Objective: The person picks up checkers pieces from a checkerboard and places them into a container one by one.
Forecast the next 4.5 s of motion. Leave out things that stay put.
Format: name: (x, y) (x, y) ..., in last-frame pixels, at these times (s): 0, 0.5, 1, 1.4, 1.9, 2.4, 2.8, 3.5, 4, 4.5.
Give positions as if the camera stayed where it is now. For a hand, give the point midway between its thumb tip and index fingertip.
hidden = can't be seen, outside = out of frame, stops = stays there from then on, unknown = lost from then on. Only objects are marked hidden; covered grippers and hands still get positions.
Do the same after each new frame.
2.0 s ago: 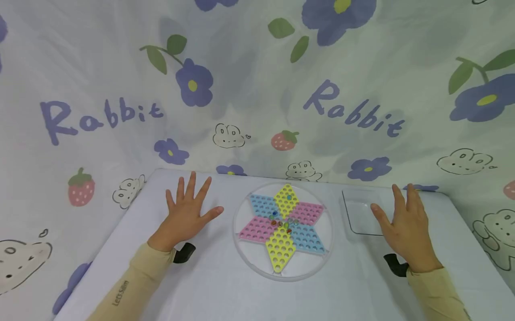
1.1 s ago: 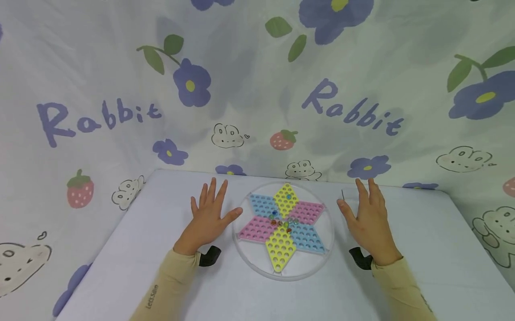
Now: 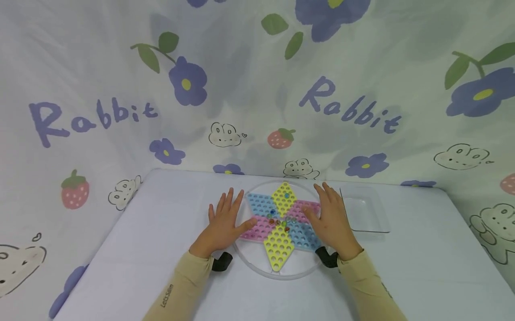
clear glass marble: (294, 222) (294, 222) (294, 222) (294, 222) (294, 222) (296, 221) (297, 220) (305, 213) (316, 209) (332, 202)
left hand: (240, 206) (240, 210) (241, 216) (237, 219) (236, 227) (235, 230) unknown
right hand: (303, 196) (293, 205) (285, 214) (281, 223) (284, 224) (286, 224) (288, 222) (295, 215) (309, 211) (325, 204)

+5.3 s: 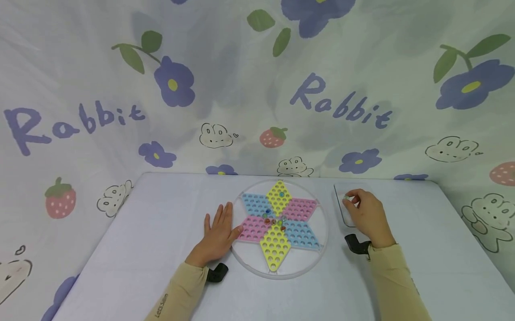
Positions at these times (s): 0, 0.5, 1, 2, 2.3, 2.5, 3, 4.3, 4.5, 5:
right hand: (339, 199) (342, 203) (341, 204) (312, 204) (303, 208) (297, 211) (286, 220) (276, 232) stops

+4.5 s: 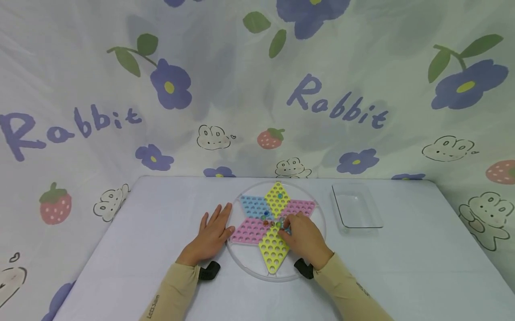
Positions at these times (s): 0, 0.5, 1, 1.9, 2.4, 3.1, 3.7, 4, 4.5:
red glass marble: (282, 229) (282, 229) (284, 226) (297, 210) (311, 204) (328, 195) (341, 196) (343, 196) (345, 199)
right hand: (274, 234) (275, 234) (275, 230) (288, 214) (303, 206) (321, 196) (333, 196) (336, 196) (337, 199)

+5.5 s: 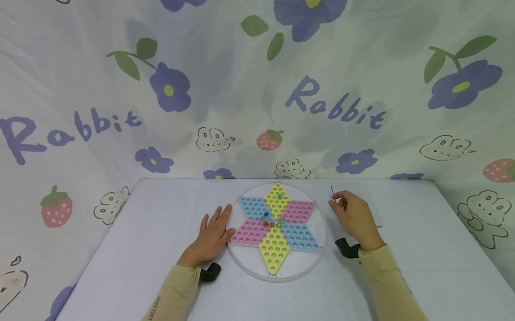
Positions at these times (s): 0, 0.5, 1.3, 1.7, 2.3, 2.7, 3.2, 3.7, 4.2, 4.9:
right hand: (325, 201) (314, 203) (290, 209) (278, 214) (272, 219) (273, 222) (274, 223) (274, 222) (275, 221) (281, 215)

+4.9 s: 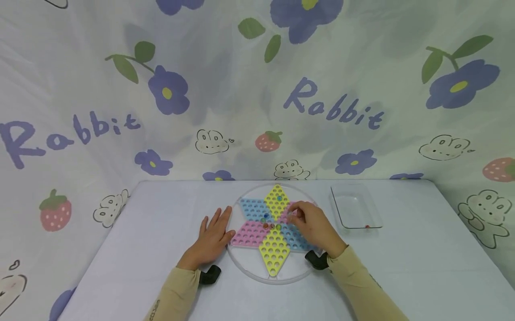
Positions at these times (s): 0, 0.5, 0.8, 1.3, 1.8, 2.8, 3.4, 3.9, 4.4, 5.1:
clear glass marble: (289, 214) (294, 209) (298, 206) (307, 201) (315, 198) (331, 196) (339, 195) (342, 198) hidden hidden
right hand: (280, 216) (286, 212) (290, 209) (299, 204) (307, 200) (324, 198) (332, 195) (335, 198) (336, 201) (323, 202)

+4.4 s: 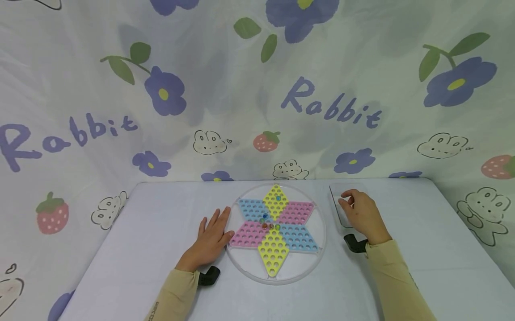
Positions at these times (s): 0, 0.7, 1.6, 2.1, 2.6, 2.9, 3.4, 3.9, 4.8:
right hand: (334, 200) (322, 201) (293, 210) (279, 215) (271, 220) (269, 221) (267, 224) (267, 230) (268, 230)

